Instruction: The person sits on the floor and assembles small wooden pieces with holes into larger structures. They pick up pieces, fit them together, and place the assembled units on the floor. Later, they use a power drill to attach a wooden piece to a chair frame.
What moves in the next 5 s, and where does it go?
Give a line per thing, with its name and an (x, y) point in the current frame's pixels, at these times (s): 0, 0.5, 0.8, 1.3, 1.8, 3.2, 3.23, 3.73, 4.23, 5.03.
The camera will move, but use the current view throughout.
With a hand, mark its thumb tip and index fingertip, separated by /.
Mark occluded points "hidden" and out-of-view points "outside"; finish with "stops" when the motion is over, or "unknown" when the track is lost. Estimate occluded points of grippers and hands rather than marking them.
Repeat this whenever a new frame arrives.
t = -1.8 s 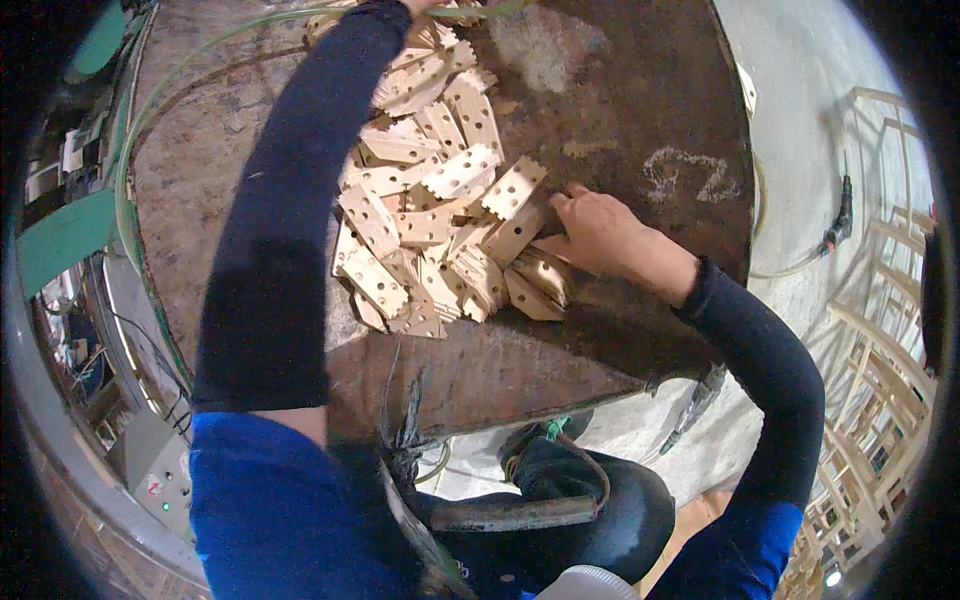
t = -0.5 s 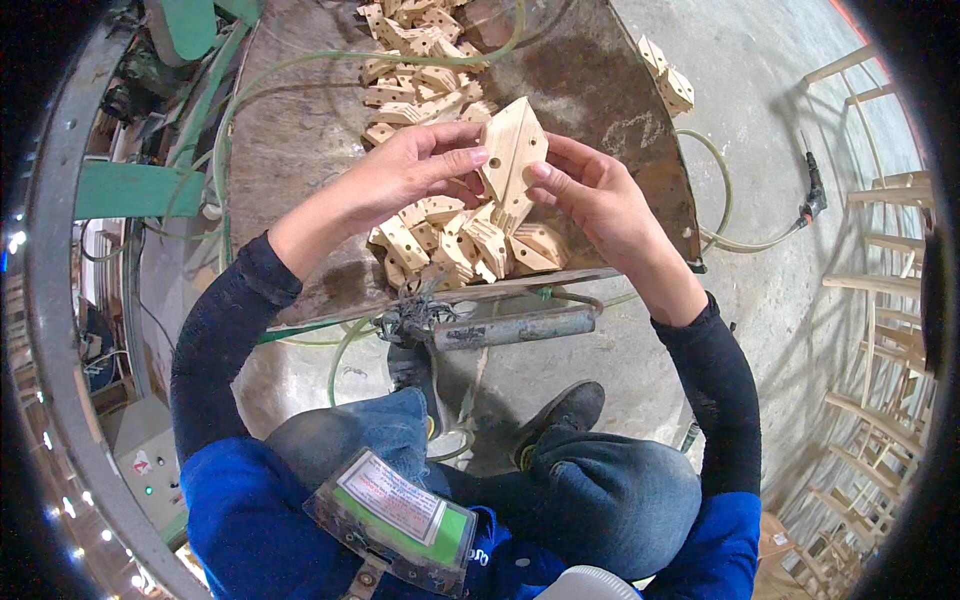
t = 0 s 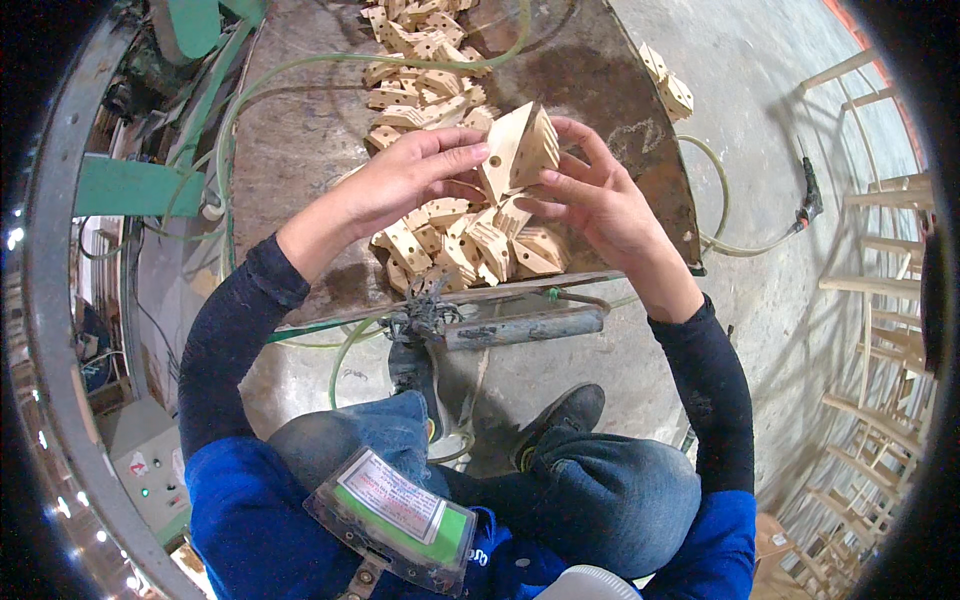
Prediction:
wooden corner block with holes: (537, 148) (542, 145) (548, 142) (558, 146) (560, 145) (620, 125) (621, 122) (747, 114) (703, 86) (684, 82)
wooden corner block with holes: (506, 150) (502, 143) (468, 171) (462, 201) stops
wooden corner block with holes: hidden hidden hidden hidden hidden (610, 99) (614, 96) (740, 105) (697, 82) (680, 77)
left hand: (487, 148)/(505, 149) (482, 141)/(501, 140) (459, 166)/(466, 164) (414, 57)/(412, 48) (415, 50)/(408, 41) (575, 147)/(577, 106) (575, 152)/(578, 114) (573, 152)/(583, 132) (377, 199)/(379, 196) (353, 210)/(356, 206)
right hand: (549, 167)/(537, 134) (538, 159)/(540, 119) (549, 149)/(547, 117) (567, 153)/(558, 130) (563, 146)/(559, 130) (596, 124)/(589, 86) (596, 123)/(590, 86) (731, 107)/(730, 107) (687, 88)/(708, 94) (659, 99)/(694, 86)

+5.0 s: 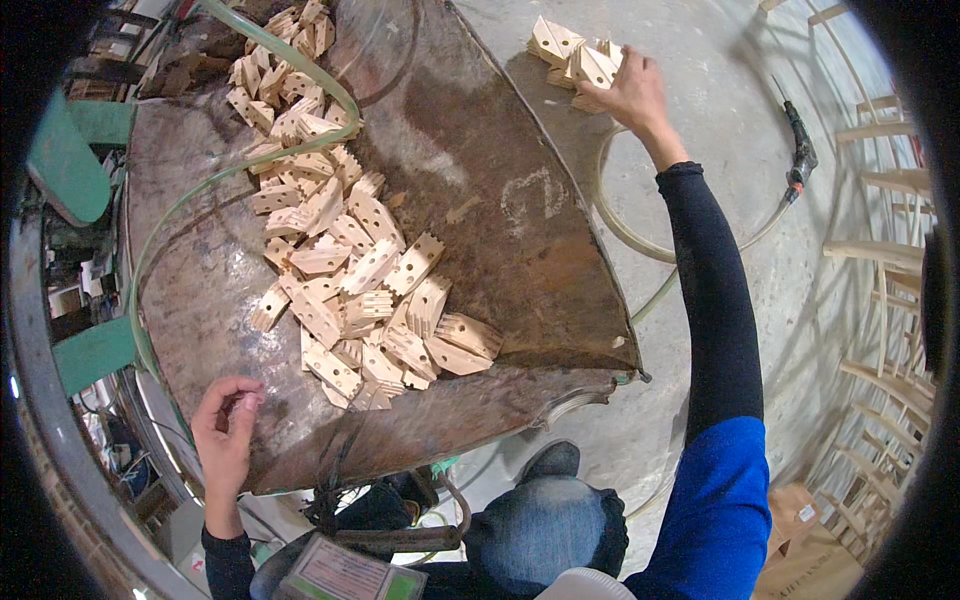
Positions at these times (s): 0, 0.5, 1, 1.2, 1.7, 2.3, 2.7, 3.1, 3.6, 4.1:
pair of wooden corner blocks: (555, 40) (555, 40) (555, 40) (555, 40) (555, 40) (566, 66) (584, 115) (477, 294) (410, 321) (399, 327)
left hand: (251, 398)/(254, 389) (259, 397)/(260, 386) (266, 392)/(267, 381) (264, 394)/(265, 381) (246, 395)/(245, 381) (236, 388)/(237, 373) (349, 337)/(346, 251) (412, 343)/(380, 266) (336, 389)/(361, 286) (342, 390)/(336, 305)
right hand: (585, 84)/(630, 52) (588, 96)/(629, 52) (567, 94)/(614, 42) (564, 75)/(619, 29) (535, 35)/(542, 31) (487, 83)/(493, 60) (596, 222)/(615, 49) (583, 352)/(564, 232) (457, 375)/(464, 252) (459, 388)/(457, 278)

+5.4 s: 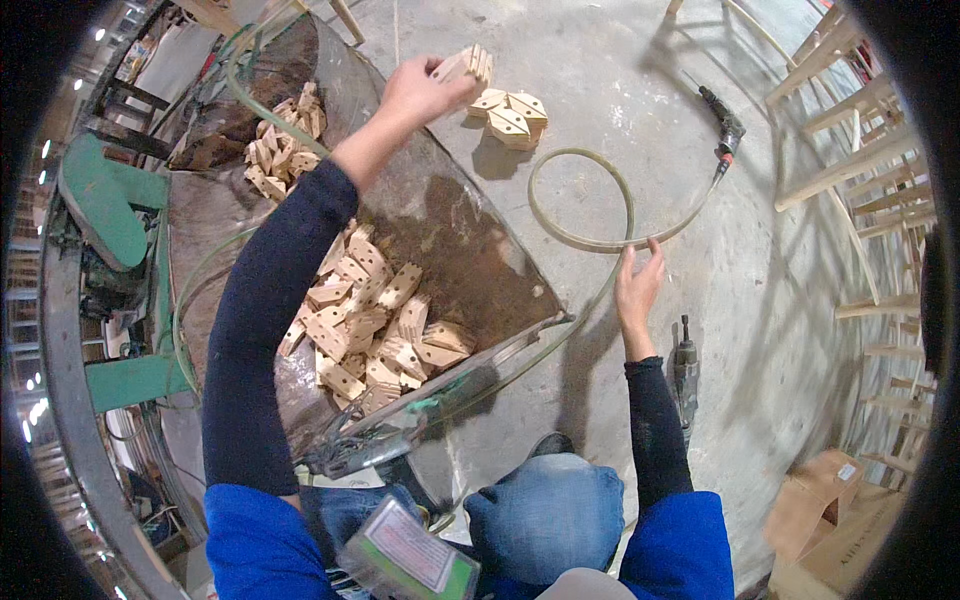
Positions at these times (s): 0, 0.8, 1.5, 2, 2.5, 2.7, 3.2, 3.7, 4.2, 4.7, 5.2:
pair of wooden corner blocks: (465, 69) (466, 84) (466, 93) stops
wooden corner block with holes: (395, 290) (395, 290) (395, 290) (395, 290) (395, 290) (392, 294) (410, 253) (368, 278) (376, 239) (378, 218) (344, 239)
wooden corner block with holes: hidden hidden hidden hidden hidden hidden hidden hidden hidden (308, 200) (334, 241)
left hand: (473, 84)/(442, 71) (454, 95)/(437, 88) (457, 37)/(459, 26) (296, 249)/(301, 236) (328, 239)/(316, 216) (297, 237)/(287, 226) (296, 248)/(292, 242) (295, 201)/(294, 183) (272, 193)/(266, 198) (268, 201)/(289, 202) (311, 262)/(318, 243)
right hand: (632, 252)/(651, 240) (625, 291)/(647, 268) (628, 286)/(647, 267) (650, 270)/(661, 255) (407, 269)/(397, 257) (411, 294)/(392, 279) (412, 264)/(427, 242) (374, 288)/(386, 271) (381, 232)/(374, 241) (382, 225)/(372, 217) (342, 256)/(332, 238)

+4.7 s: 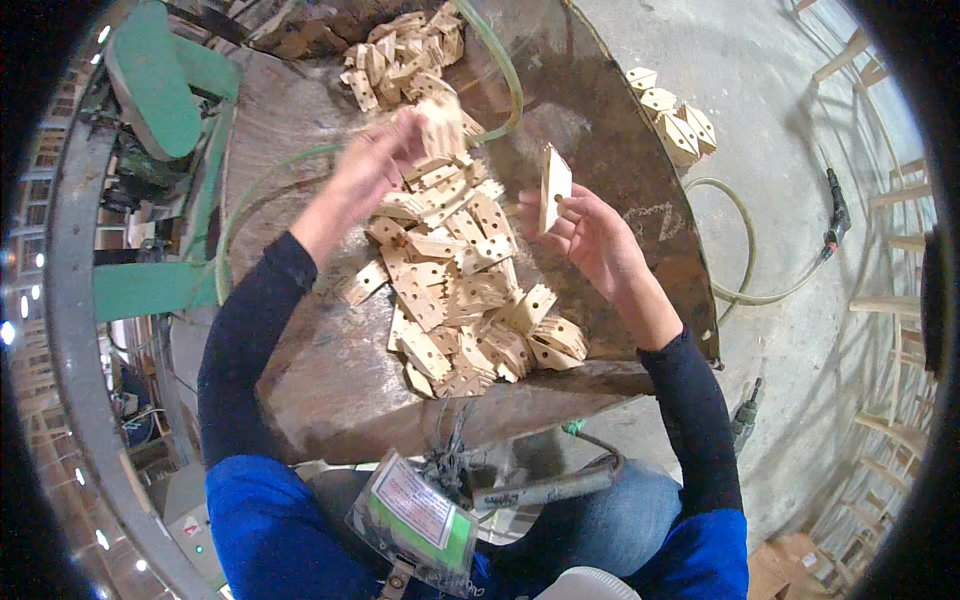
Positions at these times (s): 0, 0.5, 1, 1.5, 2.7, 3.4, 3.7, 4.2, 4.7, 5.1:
wooden corner block with holes: (555, 187) (520, 196) (512, 190) (558, 166) hidden (655, 81) stops
wooden corner block with holes: (439, 129) (494, 204) (490, 198) (548, 180) hidden (646, 85) stops
left hand: (400, 114)/(424, 124) (484, 221)/(481, 195) (499, 227)/(479, 181) (581, 229)/(547, 172) (659, 80)/(680, 68) (367, 93)/(358, 70) (413, 90)/(410, 66) (413, 97)/(397, 64) (425, 83)/(406, 64) (335, 98)/(314, 75)
right hand: (567, 202)/(544, 182) (529, 229)/(501, 194) (524, 235)/(504, 189) (557, 240)/(580, 179) (711, 343)/(726, 331) (768, 295)/(759, 271) (677, 290)/(682, 261) (664, 301)/(676, 271) (668, 297)/(681, 270) (655, 282)/(671, 249)

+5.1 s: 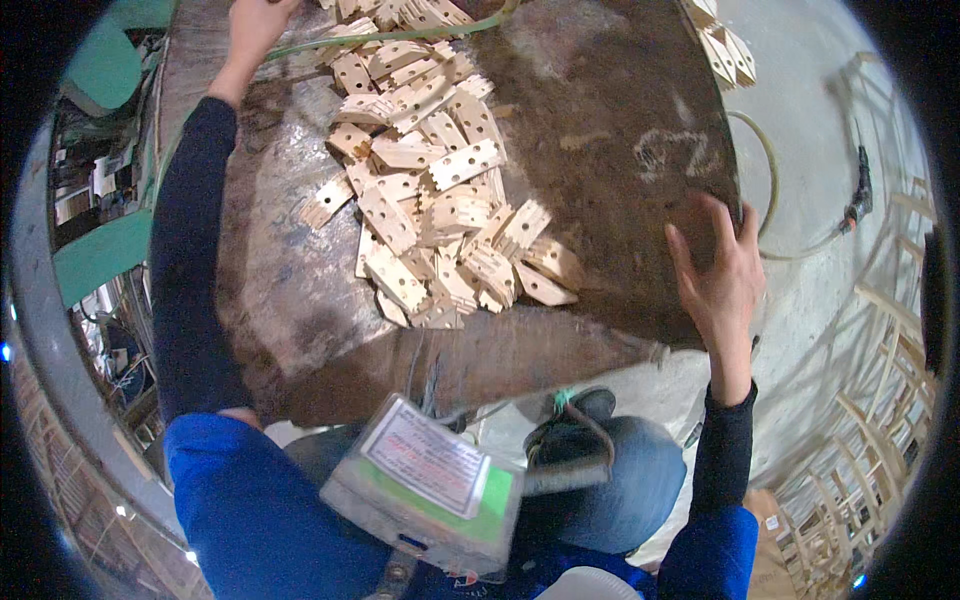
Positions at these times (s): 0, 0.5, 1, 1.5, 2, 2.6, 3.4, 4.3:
wooden corner block with holes: hidden (395, 179) (449, 196) (522, 222) (470, 193) (570, 161) (735, 60) hidden
wooden corner block with holes: (522, 229) (513, 228) (519, 236) (553, 265) (510, 210) (614, 202) (749, 69) hidden
left hand: outside (396, 215)/(391, 180) (430, 260)/(436, 180) (510, 312)/(500, 194) (418, 199)/(480, 157) (519, 189)/(568, 168) (345, 157)/(403, 150) (417, 67)/(406, 45)
right hand: (682, 230)/(707, 195) (532, 237)/(503, 219) (543, 244)/(524, 207) (585, 268)/(560, 223) (591, 288)/(587, 213) (543, 249)/(643, 141) (745, 70)/(742, 40) (546, 123)/(530, 85)

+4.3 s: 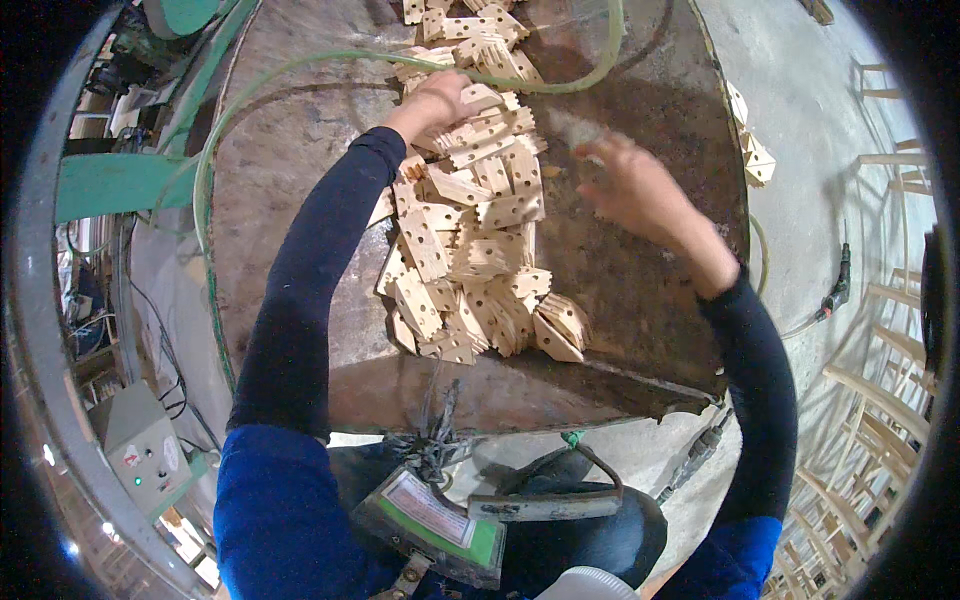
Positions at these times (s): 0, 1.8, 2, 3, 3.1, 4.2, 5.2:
wooden corner block with holes: (477, 100) (599, 304) (611, 320) (652, 296) (669, 297) (727, 104) (710, 102)
wooden corner block with holes: hidden (633, 310) (641, 333) (697, 339) (708, 335) (738, 115) (724, 107)
left hand: (473, 109)/(466, 85) (596, 338)/(601, 247) (602, 351)/(611, 261) (636, 344)/(671, 228) (653, 339)/(689, 232) (747, 100)/(727, 94) (695, 89)/(738, 90)
right hand: (590, 191)/(584, 154) (671, 341)/(632, 258) (680, 364)/(639, 273) (705, 391)/(733, 285) (699, 382)/(734, 279) (703, 370)/(727, 365) (698, 376)/(723, 366)

